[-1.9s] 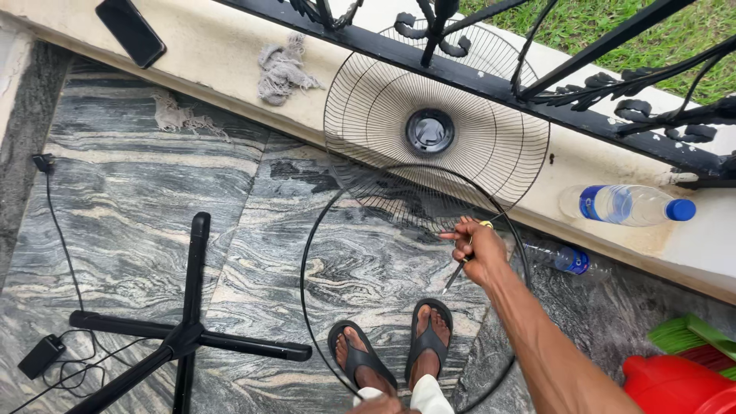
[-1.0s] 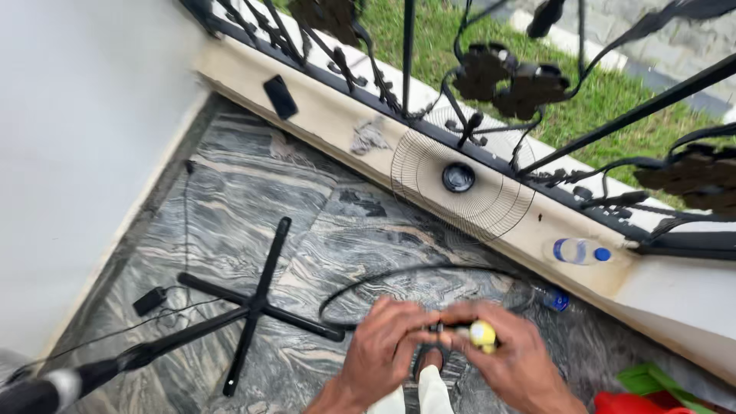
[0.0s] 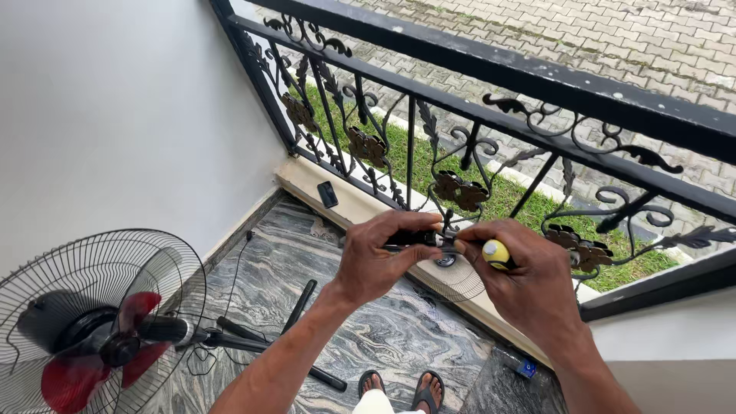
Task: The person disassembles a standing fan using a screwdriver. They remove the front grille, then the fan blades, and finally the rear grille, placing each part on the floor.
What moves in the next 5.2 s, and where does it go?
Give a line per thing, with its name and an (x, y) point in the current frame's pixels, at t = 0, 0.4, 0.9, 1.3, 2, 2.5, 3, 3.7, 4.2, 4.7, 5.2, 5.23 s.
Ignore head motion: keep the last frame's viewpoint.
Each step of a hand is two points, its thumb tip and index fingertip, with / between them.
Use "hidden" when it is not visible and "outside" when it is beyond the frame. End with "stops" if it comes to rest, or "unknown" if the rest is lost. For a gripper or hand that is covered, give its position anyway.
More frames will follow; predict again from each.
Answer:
black fan grille rim ring: (439, 252) (443, 266) (440, 281) (437, 290) (437, 292) (446, 284) (454, 304) (456, 307) (454, 308) (433, 272) (402, 271) (403, 271)
yellow and black screwdriver: (495, 253) (494, 254) (493, 252) (492, 255) (484, 264) (608, 247) (485, 262) (479, 264) (483, 254) (483, 245) (491, 243) (491, 244)
left hand: (438, 256)/(438, 221) (437, 259)/(436, 230) (438, 266)/(440, 240) (438, 270)/(443, 249) (437, 274)/(440, 250) (400, 256)/(403, 239) (378, 246)/(382, 233) (377, 245)/(381, 230) (383, 248)/(387, 235) (394, 244)/(396, 227) (423, 256)/(423, 238) (423, 257)/(424, 238)
right hand: (459, 249)/(465, 235) (456, 257)/(462, 243) (456, 259)/(461, 246) (454, 264)/(460, 252) (452, 271)/(453, 258) (624, 213)/(603, 235) (491, 278)/(493, 259) (484, 282)/(481, 276) (484, 253)/(487, 237) (511, 247)/(516, 234) (517, 240)/(518, 234) (518, 240)/(519, 234)

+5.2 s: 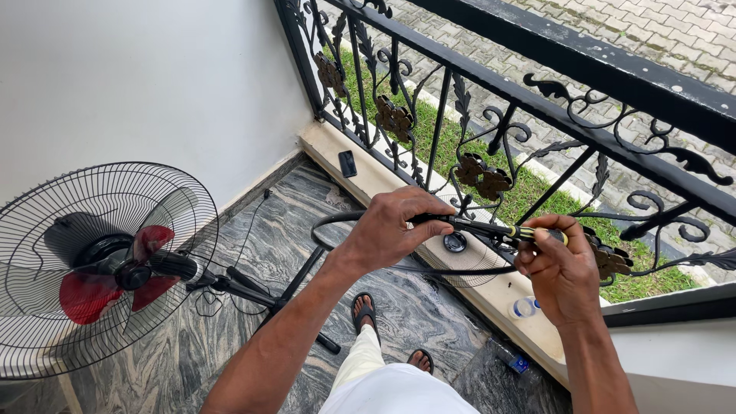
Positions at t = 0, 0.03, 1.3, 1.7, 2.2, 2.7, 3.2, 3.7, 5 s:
black fan grille rim ring: (425, 244) (426, 244) (431, 244) (432, 241) (430, 231) (433, 227) (441, 241) (459, 225) (391, 267)
yellow and black screwdriver: (515, 232) (515, 233) (516, 242) (515, 250) (497, 272) (494, 272) (499, 305) (484, 337) (244, 362)
left hand: (449, 232)/(451, 215) (449, 233)/(452, 215) (453, 237)/(455, 218) (453, 242)/(456, 225) (437, 257)/(440, 242) (433, 270)/(438, 261) (398, 236)/(396, 237) (411, 251)/(407, 254) (222, 338)/(242, 316)
right hand: (543, 232)/(544, 227) (543, 232)/(545, 228) (543, 238)/(542, 234) (543, 248)/(540, 246) (515, 267)/(516, 269) (505, 261)/(511, 263) (515, 302)/(519, 304) (499, 334)/(505, 335) (239, 352)/(234, 336)

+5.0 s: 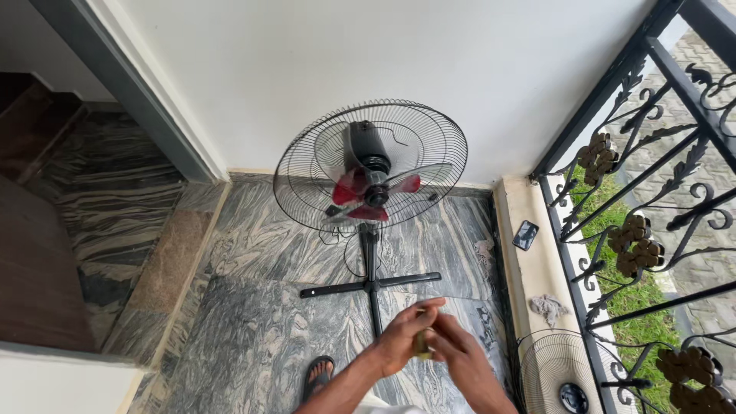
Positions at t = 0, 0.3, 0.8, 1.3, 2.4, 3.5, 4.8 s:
yellow and black screwdriver: (423, 342) (333, 274) (300, 157) (317, 157) hidden hidden (343, 212)
black round blade cap: (376, 197) (376, 197) (393, 207) (395, 218) (400, 213) (399, 213) (391, 216)
left hand: (431, 311)/(444, 306) (349, 265)/(362, 267) (320, 169)/(315, 133) (335, 176)/(332, 143) (341, 177)/(336, 141) (337, 175)/(335, 139) (351, 212)/(350, 211)
right hand: (432, 333)/(429, 314) (390, 258)/(383, 263) (387, 211)/(402, 214) (393, 214)/(404, 220) (401, 213)/(407, 220) (409, 213)/(405, 221) (387, 219)/(400, 222)

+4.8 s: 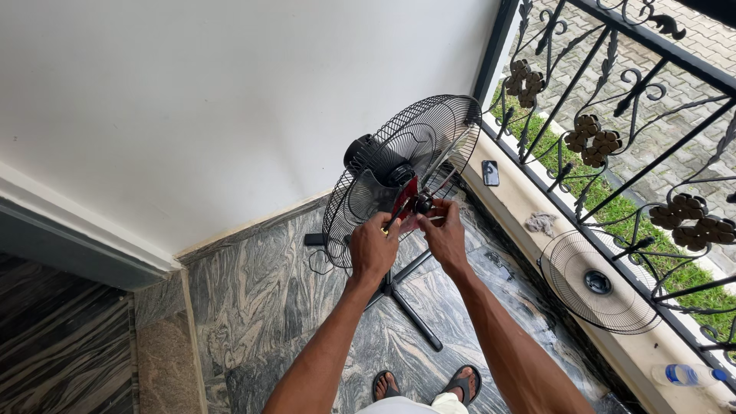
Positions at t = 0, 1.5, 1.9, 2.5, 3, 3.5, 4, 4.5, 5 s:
yellow and black screwdriver: (388, 224) (388, 229) (388, 227) (386, 225) (386, 227) (384, 233) (435, 282) (541, 311) (589, 286)
black round blade cap: (423, 205) (421, 205) (419, 205) (418, 202) (423, 204) (433, 216) (492, 246) (589, 325) (600, 324)
left hand: (397, 220)/(391, 220) (398, 223)/(393, 226) (398, 222)/(392, 224) (398, 221)/(391, 221) (398, 223)/(391, 223) (398, 225)/(390, 225) (452, 281)/(449, 280) (552, 321)/(549, 310) (606, 291)/(587, 285)
right hand: (426, 210)/(433, 207) (422, 211)/(432, 207) (427, 208)/(425, 215) (427, 206)/(424, 215) (425, 210)/(431, 209) (442, 221)/(432, 223) (506, 251)/(493, 231) (600, 323)/(600, 325) (612, 324)/(611, 326)

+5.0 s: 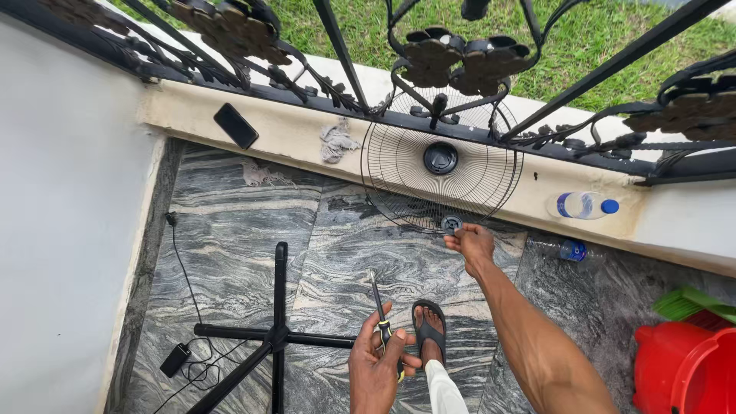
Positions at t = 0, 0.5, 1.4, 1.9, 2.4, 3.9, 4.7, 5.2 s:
yellow and black screwdriver: (384, 329) (384, 292) hidden hidden outside outside outside outside
black round blade cap: (452, 225) (451, 186) hidden hidden hidden hidden hidden hidden
left hand: (402, 331)/(386, 307) (404, 303)/(392, 284) unknown
right hand: (459, 230)/(461, 226) (467, 181)/(461, 175) unknown

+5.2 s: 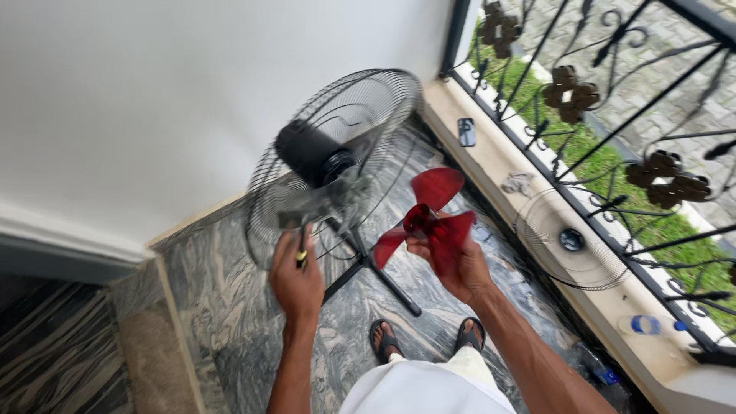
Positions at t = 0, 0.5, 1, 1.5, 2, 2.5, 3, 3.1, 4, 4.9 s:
yellow and black screwdriver: (302, 250) (567, 262) outside (582, 272) (537, 301) (535, 282) (505, 257) (476, 251) (308, 244) (357, 238)
small red fan blade: (425, 221) (713, 212) outside (623, 282) (589, 272) (570, 265) stops
large translucent grey fan blade: (348, 192) (348, 192) (348, 192) (348, 192) (348, 192) (348, 192) (348, 192) (348, 192) (352, 182) (379, 187)
left hand: (309, 242)/(306, 227) (585, 255)/(589, 244) outside (599, 281)/(590, 269) (549, 304)/(536, 303) (549, 292)/(539, 284) (531, 259)/(526, 258) (499, 254)/(497, 252) (319, 235)/(318, 218) (362, 208)/(359, 183)
right hand: (449, 226)/(429, 217) outside outside (650, 275)/(666, 269) (598, 260)/(602, 256) (591, 273)/(595, 270) (526, 288)/(524, 281) (512, 270)/(509, 263) (357, 177)/(380, 173) (379, 187)/(402, 176)

